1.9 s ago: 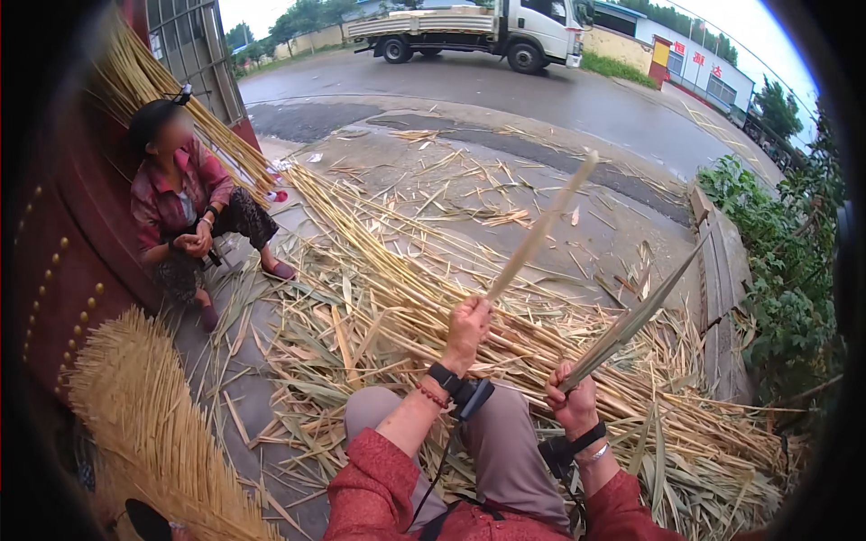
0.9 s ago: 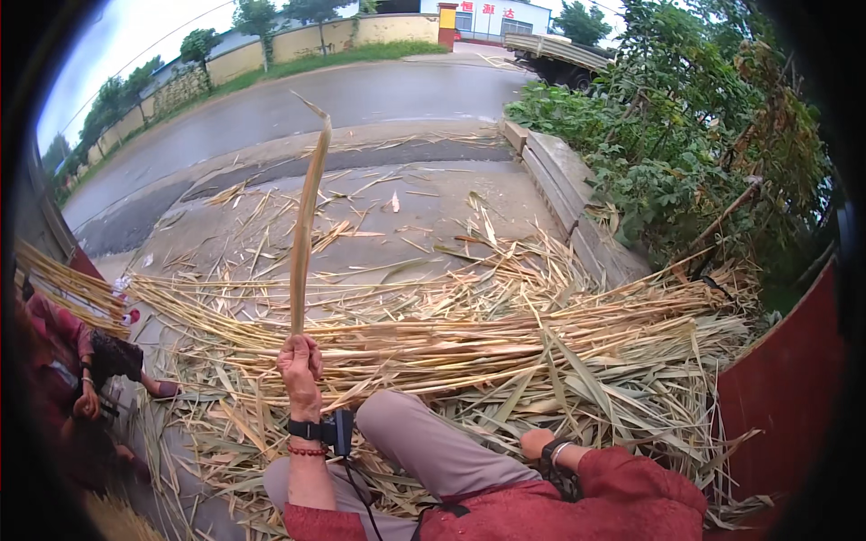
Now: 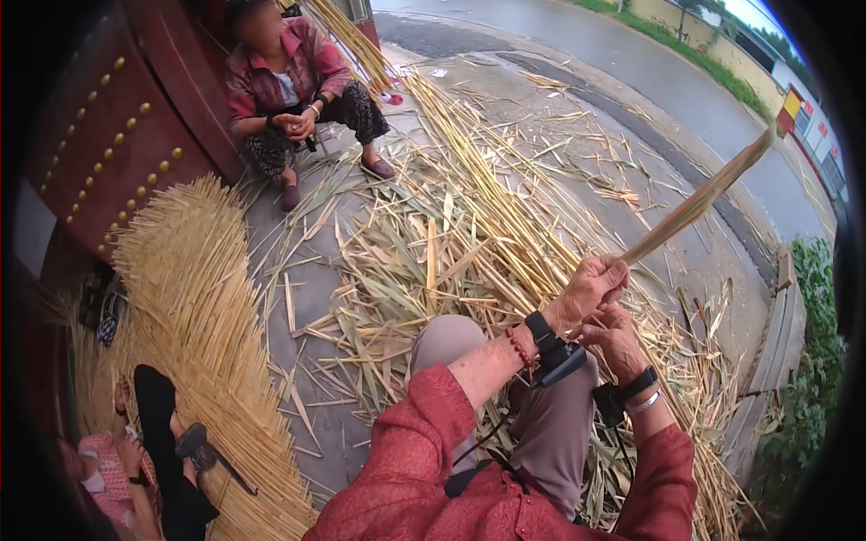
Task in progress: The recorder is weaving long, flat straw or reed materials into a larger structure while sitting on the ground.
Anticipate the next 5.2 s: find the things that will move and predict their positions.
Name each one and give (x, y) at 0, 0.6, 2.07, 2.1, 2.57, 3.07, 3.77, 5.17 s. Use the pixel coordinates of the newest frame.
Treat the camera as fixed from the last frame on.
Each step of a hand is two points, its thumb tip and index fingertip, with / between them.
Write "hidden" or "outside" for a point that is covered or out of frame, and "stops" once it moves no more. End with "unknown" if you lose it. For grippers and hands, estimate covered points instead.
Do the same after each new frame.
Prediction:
long tan dried reed leaf: (700, 200) (715, 209) hidden hidden hidden hidden hidden hidden
long yellow reed stalk: hidden hidden (620, 329) (620, 329) (611, 321) (608, 279) (567, 278) (608, 341)
pale reed sheath strip: hidden hidden hidden hidden hidden hidden (564, 322) (544, 318)
left hand: (623, 261)/(626, 283) (634, 261)/(633, 280) (563, 275)/(569, 269) (563, 273)/(569, 267) (596, 295)/(596, 288) (596, 235)/(590, 228) (548, 311)/(548, 302) (511, 333)/(511, 317)
right hand: (582, 325)/(582, 307) (597, 307)/(588, 318) (745, 431)/(736, 421) (747, 437)/(739, 427) (693, 479)/(692, 470) (668, 446)/(662, 445) (612, 311)/(608, 309) (634, 387)/(642, 383)

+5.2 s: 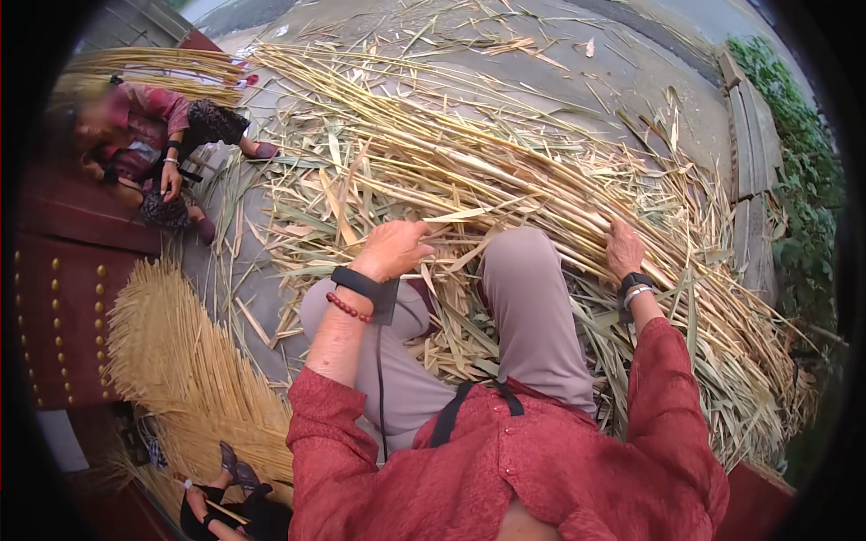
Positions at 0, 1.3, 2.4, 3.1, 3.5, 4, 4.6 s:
long yellow reed stalk: (555, 200) (596, 205) (524, 228) (518, 229) (518, 207) (502, 185) (552, 197)
left hand: (429, 249)/(424, 232) (425, 249)/(420, 234) (468, 213)/(462, 203) (454, 192)/(450, 189) (413, 158)/(421, 162) (478, 199)/(477, 178) (437, 156)/(442, 146)
right hand: (607, 237)/(614, 230) (645, 235)/(643, 233) (604, 257)/(606, 254) (595, 258)/(593, 254) (605, 254)/(604, 249) (549, 219)/(549, 208) (649, 258)/(654, 249)

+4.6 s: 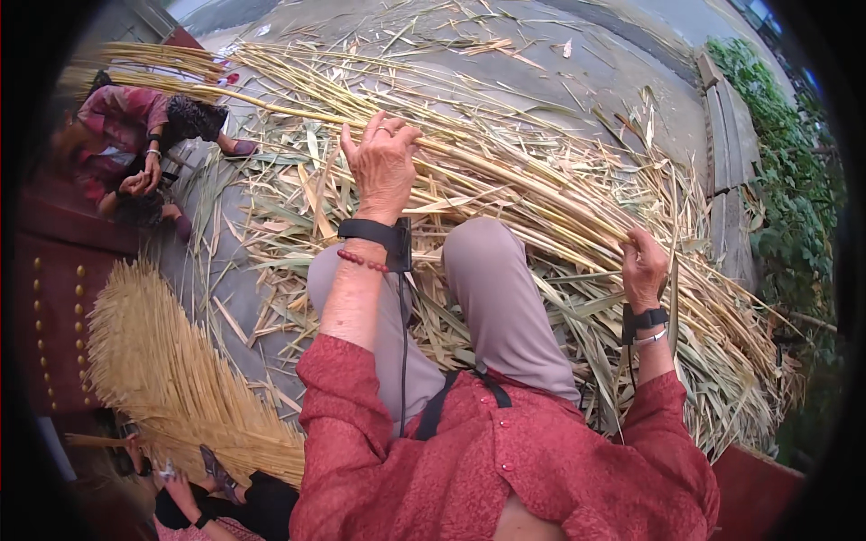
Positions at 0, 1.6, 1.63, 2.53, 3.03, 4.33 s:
long yellow reed stalk: (528, 183) (528, 198) (528, 198) (518, 187) (499, 195) (509, 205)
left hand: (415, 144)/(421, 134) (496, 187)/(502, 183) (496, 188)/(502, 183) (394, 184)/(392, 185) (432, 170)/(435, 159) (439, 182)/(437, 171)
right hand: (625, 242)/(630, 232) (558, 213)/(559, 214) (557, 213)/(559, 215) (558, 209)/(559, 209) (559, 225)/(559, 224) (578, 240)/(578, 235)

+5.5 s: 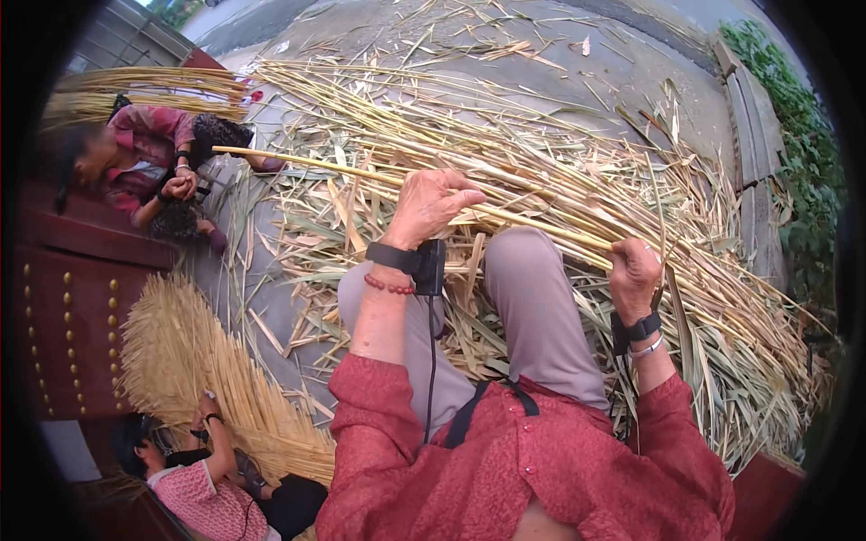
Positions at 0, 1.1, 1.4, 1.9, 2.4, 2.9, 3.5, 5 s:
long yellow reed stalk: (541, 226) (555, 226) (565, 214) (578, 196) (596, 209) (618, 220) (612, 219) (552, 185)
left hand: (476, 196)/(471, 190) (497, 168)/(484, 158) (532, 210)/(538, 203) (475, 160)/(473, 157) (486, 160)/(496, 149) (593, 216)/(596, 209) (591, 217)/(592, 216) (480, 169)/(490, 141)
right hand: (617, 249)/(617, 249) (607, 243)/(608, 246) (590, 227)/(593, 224) (673, 246)/(677, 244) (676, 258)/(680, 255) (650, 242)/(648, 242) (628, 240)/(625, 238) (598, 217)/(605, 221)

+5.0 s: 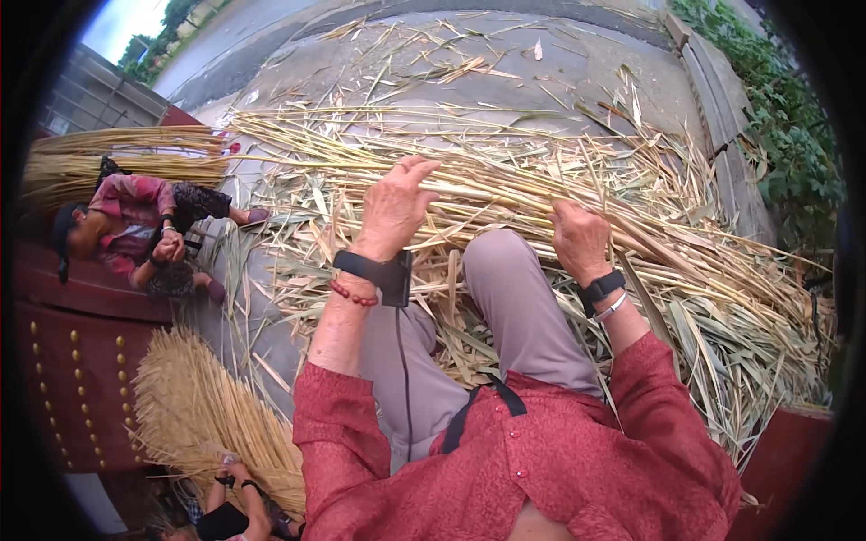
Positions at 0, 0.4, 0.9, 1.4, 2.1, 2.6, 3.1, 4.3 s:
long yellow reed stalk: (501, 193) (529, 198) (536, 215) (538, 209) (563, 204) (569, 208) (588, 218) (566, 224)
left hand: (431, 193)/(435, 165) (462, 188)/(466, 169) (469, 192)/(467, 187) (454, 191)/(450, 178) (473, 182)/(470, 177) (428, 165)/(428, 159) (550, 208)/(547, 196) (488, 100)/(492, 92)
right hand: (553, 215)/(560, 216) (587, 225)/(590, 225) (593, 238)/(598, 240) (588, 233)/(592, 232) (657, 250)/(662, 217) (688, 266)/(689, 259) (636, 239)/(640, 237) (602, 228)/(605, 230)

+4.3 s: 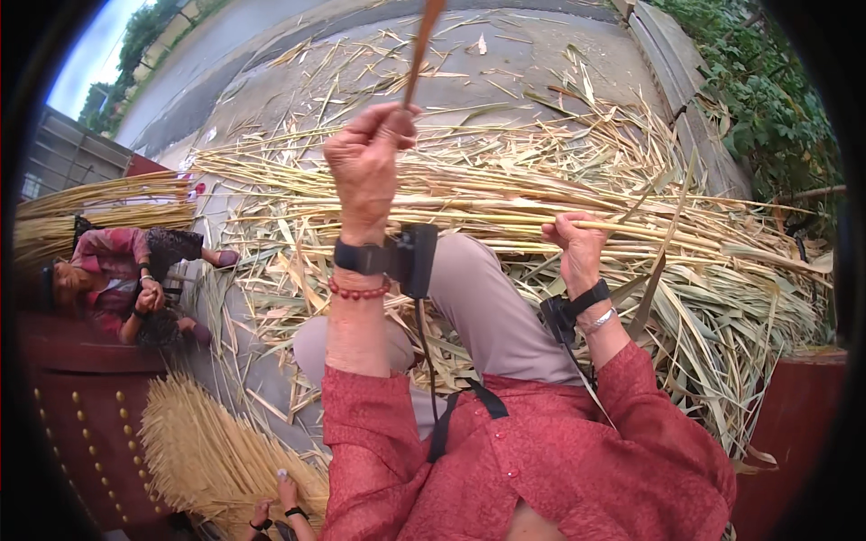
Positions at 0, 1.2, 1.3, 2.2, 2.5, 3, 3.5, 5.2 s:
long yellow reed stalk: (521, 216) (466, 139) (464, 130) (490, 172) (522, 183) (536, 183) (533, 189) (588, 192)
left hand: (405, 111)/(411, 102) (322, 369)/(315, 366) (304, 338)/(296, 330) (455, 196)/(454, 170) (473, 177)/(474, 169) (465, 179)/(467, 161) (477, 189)/(478, 168) (201, 272)/(206, 258)
right hand: (559, 215)/(562, 216) (577, 151)/(572, 148) (559, 142)/(554, 137) (545, 164)/(515, 163) (527, 194)/(523, 171) (623, 201)/(614, 195) (616, 210)/(607, 206) (671, 217)/(668, 215)

